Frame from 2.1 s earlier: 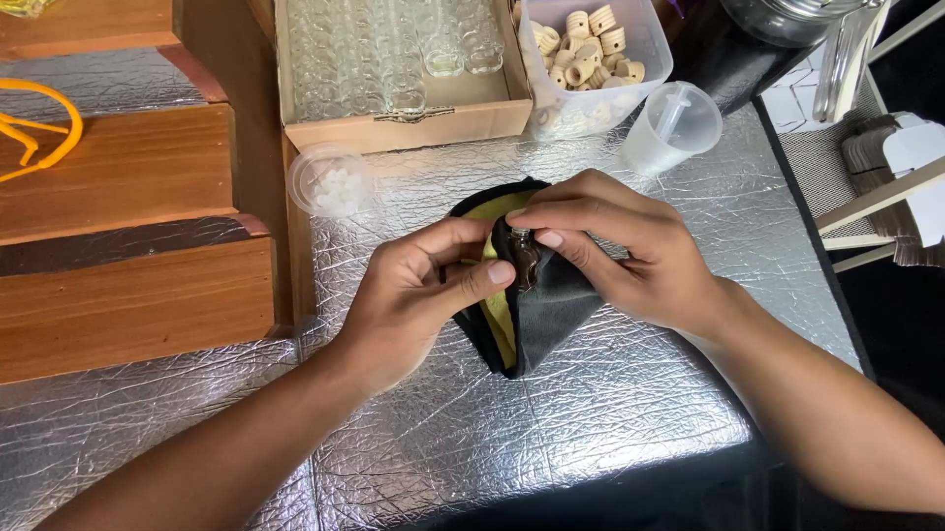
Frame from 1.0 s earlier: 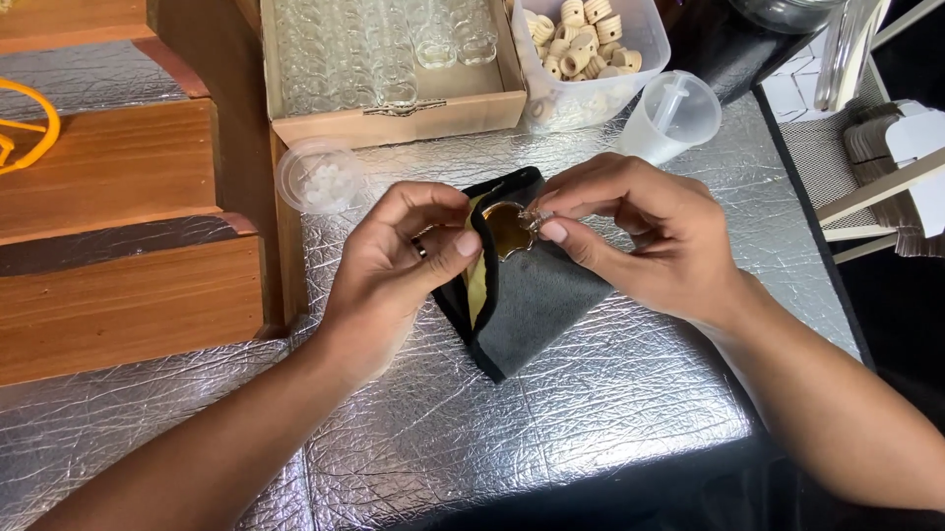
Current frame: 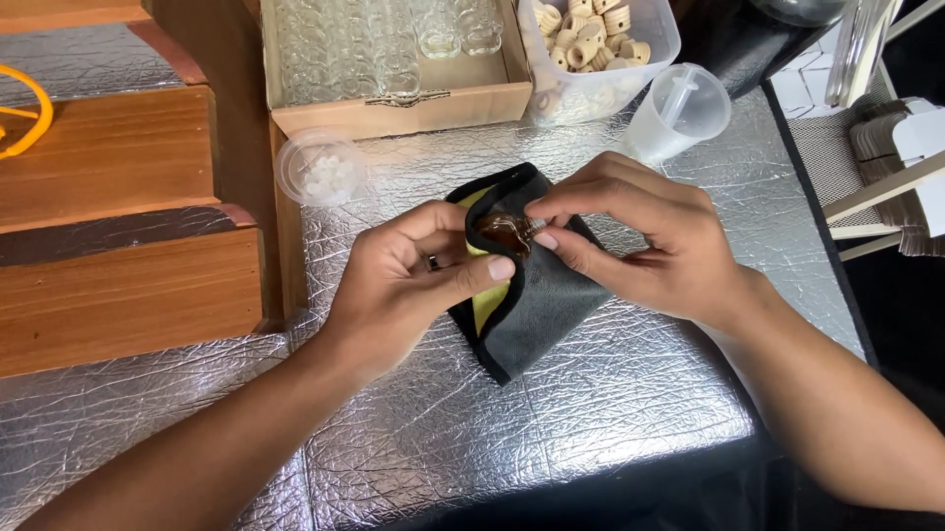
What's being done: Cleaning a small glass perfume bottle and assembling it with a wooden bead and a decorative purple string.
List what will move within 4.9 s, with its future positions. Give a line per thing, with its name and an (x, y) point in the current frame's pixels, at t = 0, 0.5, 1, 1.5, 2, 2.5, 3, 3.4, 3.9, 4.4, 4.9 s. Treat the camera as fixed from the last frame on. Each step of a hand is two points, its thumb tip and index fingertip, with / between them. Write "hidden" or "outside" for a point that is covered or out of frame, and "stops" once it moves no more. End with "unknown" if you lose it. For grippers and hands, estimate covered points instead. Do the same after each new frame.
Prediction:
small glass perfume bottle with amber liquid: (506, 233) (509, 237) (510, 245) (500, 234) (512, 249) (504, 241) (512, 255) (506, 247) (518, 249) (504, 246) (506, 250)
left hand: (504, 275)/(503, 237) (504, 277)/(504, 235) (478, 239)/(499, 227) (488, 264)/(504, 208) (497, 269)/(502, 233) (480, 253)/(502, 210) (499, 272)/(502, 243) (507, 293)/(504, 245) (490, 251)/(509, 210) (504, 284)/(509, 222) (475, 247)/(496, 231)
right hand: (540, 242)/(535, 211) (542, 245)/(539, 218) (527, 267)/(526, 237) (537, 243)/(533, 216) (531, 268)/(528, 234) (536, 249)/(534, 221) (527, 278)/(525, 244) (530, 263)/(529, 233) (528, 269)/(522, 239) (531, 261)/(529, 233) (531, 264)/(530, 234)

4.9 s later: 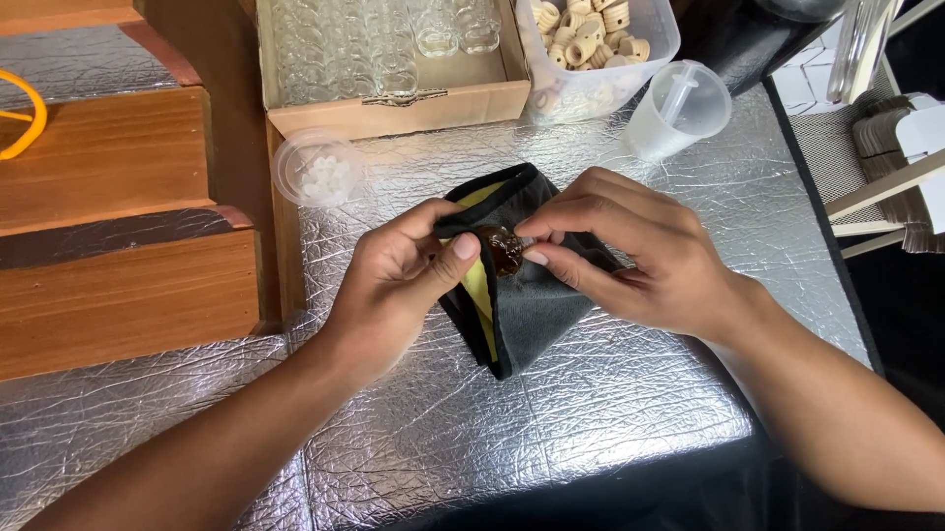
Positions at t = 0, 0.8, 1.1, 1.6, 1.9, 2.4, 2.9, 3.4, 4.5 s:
small glass perfume bottle with amber liquid: (503, 249) (504, 223) (505, 228) (507, 234) (507, 234) (508, 236) (504, 236) (506, 238) (516, 236)
left hand: (472, 246)/(494, 229) (500, 277)/(494, 206) (489, 265)/(493, 218) (494, 276)/(493, 235) (496, 271)/(500, 227) (504, 272)/(506, 239) (492, 268)/(507, 220) (486, 268)/(507, 227) (494, 274)/(508, 220)
right hand: (529, 262)/(528, 233) (543, 226)/(538, 210) (546, 231)/(536, 210) (544, 233)/(537, 215) (540, 238)/(539, 222) (538, 241)/(537, 225) (537, 244)/(538, 226) (536, 243)/(535, 227) (540, 244)/(530, 212)

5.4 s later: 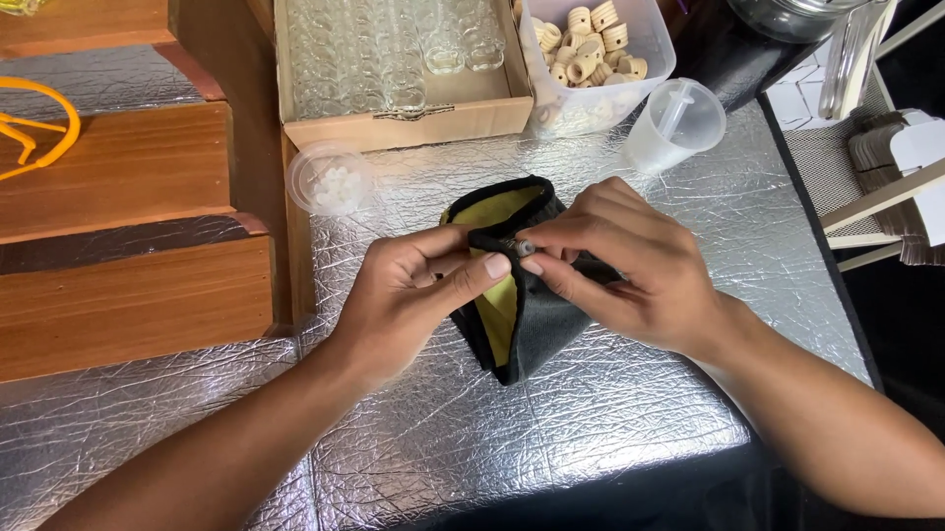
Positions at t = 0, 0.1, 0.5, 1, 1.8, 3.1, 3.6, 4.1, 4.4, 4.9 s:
small glass perfume bottle with amber liquid: (520, 248) (519, 251) (523, 249) (526, 245) (500, 244) (511, 246) (512, 246) (516, 259) stops
left hand: (498, 275)/(515, 235) (500, 273)/(515, 234) (499, 277)/(513, 235) (498, 264)/(518, 236) (505, 281)/(504, 236) (511, 284)/(509, 243) (497, 276)/(505, 230) (501, 293)/(500, 232) (504, 295)/(503, 225) (490, 271)/(500, 230)
right hand: (531, 268)/(528, 247) (527, 272)/(525, 251) (529, 268)/(529, 243) (536, 254)/(533, 227) (530, 246)/(523, 214) (528, 259)/(517, 232) (545, 229)/(529, 216) (545, 237)/(527, 230) (548, 227)/(531, 230) (545, 227)/(528, 229)

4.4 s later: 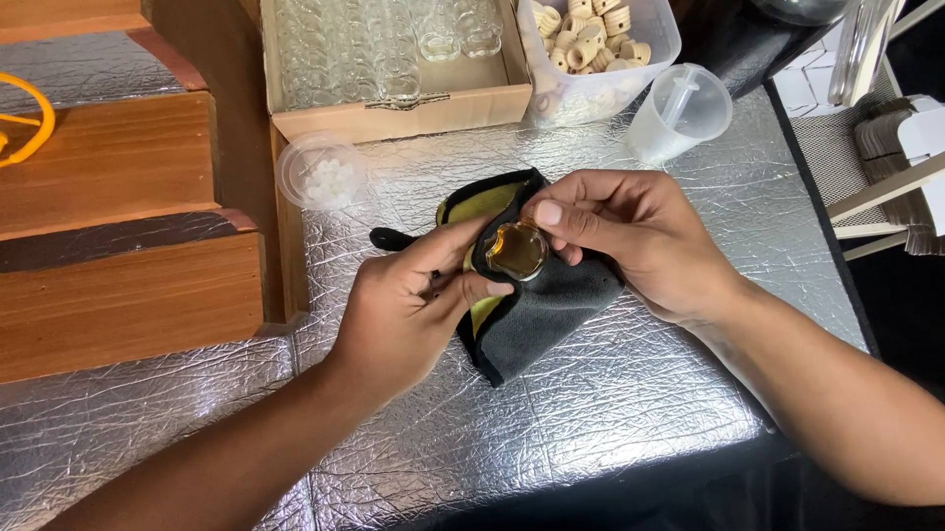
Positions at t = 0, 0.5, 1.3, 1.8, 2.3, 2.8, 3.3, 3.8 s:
small glass perfume bottle with amber liquid: (517, 249) (513, 247) (504, 247) (515, 230) (513, 235) (486, 214) (479, 220) (483, 227)
gray and yellow cleaning cloth: (529, 289) (525, 288) (518, 290) (523, 287) (522, 286) (509, 275) stops
left hand: (499, 291)/(497, 218) (485, 266)/(495, 223) (524, 301)/(495, 219) (502, 291)/(501, 200) (512, 291)/(500, 206) (475, 247)/(471, 190) (474, 255)/(475, 188) (486, 267)/(476, 191)
right hand: (545, 220)/(527, 223) (541, 220)/(523, 222) (528, 227)/(520, 222) (544, 205)/(541, 209) (544, 207)/(538, 216) (527, 239)/(521, 225) (523, 254)/(524, 237) (514, 268)/(522, 247)

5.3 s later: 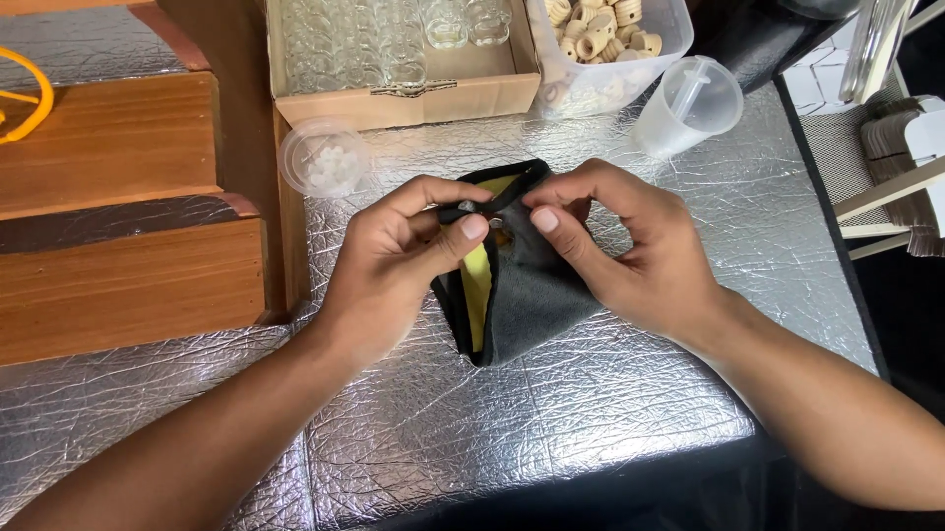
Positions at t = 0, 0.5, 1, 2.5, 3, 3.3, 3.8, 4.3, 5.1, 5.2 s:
small glass perfume bottle with amber liquid: (499, 233) (490, 237) (496, 238) (515, 225) (541, 196) (569, 137) (549, 147) stops
left hand: (483, 233)/(492, 205) (460, 214)/(469, 207) (472, 227)/(489, 201) (508, 265)/(497, 189) (495, 236)/(498, 188) (508, 256)/(503, 185) (473, 236)/(481, 179) (489, 229)/(481, 173) (535, 371)/(536, 374) (528, 347)/(543, 362)
right hand: (541, 221)/(532, 201) (517, 261)/(522, 235) (518, 267)/(531, 232) (521, 277)/(513, 193) (585, 187)/(580, 161) (596, 136)/(601, 124) (557, 140)/(563, 127) (582, 137)/(570, 110) (581, 181)/(586, 143) (587, 176)/(609, 183)

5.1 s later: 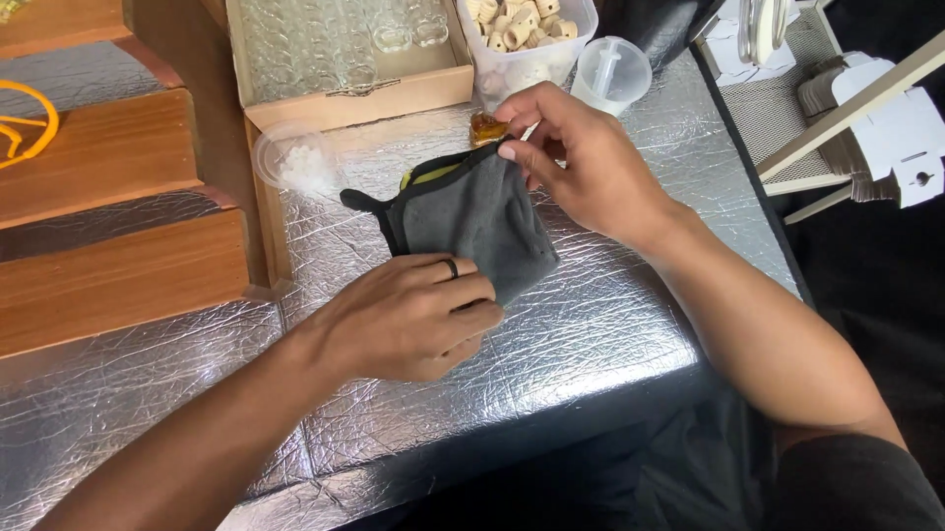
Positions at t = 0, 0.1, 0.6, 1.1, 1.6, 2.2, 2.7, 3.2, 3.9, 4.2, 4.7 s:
small glass perfume bottle with amber liquid: (486, 127) (486, 127) (486, 127) (486, 127) (486, 127) (471, 149) (464, 152) (467, 159) (446, 124) (491, 161) (475, 159)
gray and yellow cleaning cloth: (471, 224) (469, 229) (482, 235) (454, 264) (317, 368) (282, 396) stops
left hand: (485, 317)/(486, 320) (473, 294)/(486, 305) (469, 235)/(477, 214) (465, 341)/(485, 251) (311, 443)/(343, 360) (447, 184)/(477, 147) (446, 142)/(472, 97) (460, 156)/(480, 100) (429, 120)/(436, 79) (478, 160)/(498, 120) (464, 151)/(482, 111)
right hand: (507, 151)/(506, 118) (507, 145)/(528, 150) (545, 229)/(544, 224) (506, 271)/(500, 253) (516, 149)/(516, 109) (492, 148)/(480, 126) (486, 158)/(476, 147) (486, 163)/(474, 150) (508, 106)/(496, 129) stops

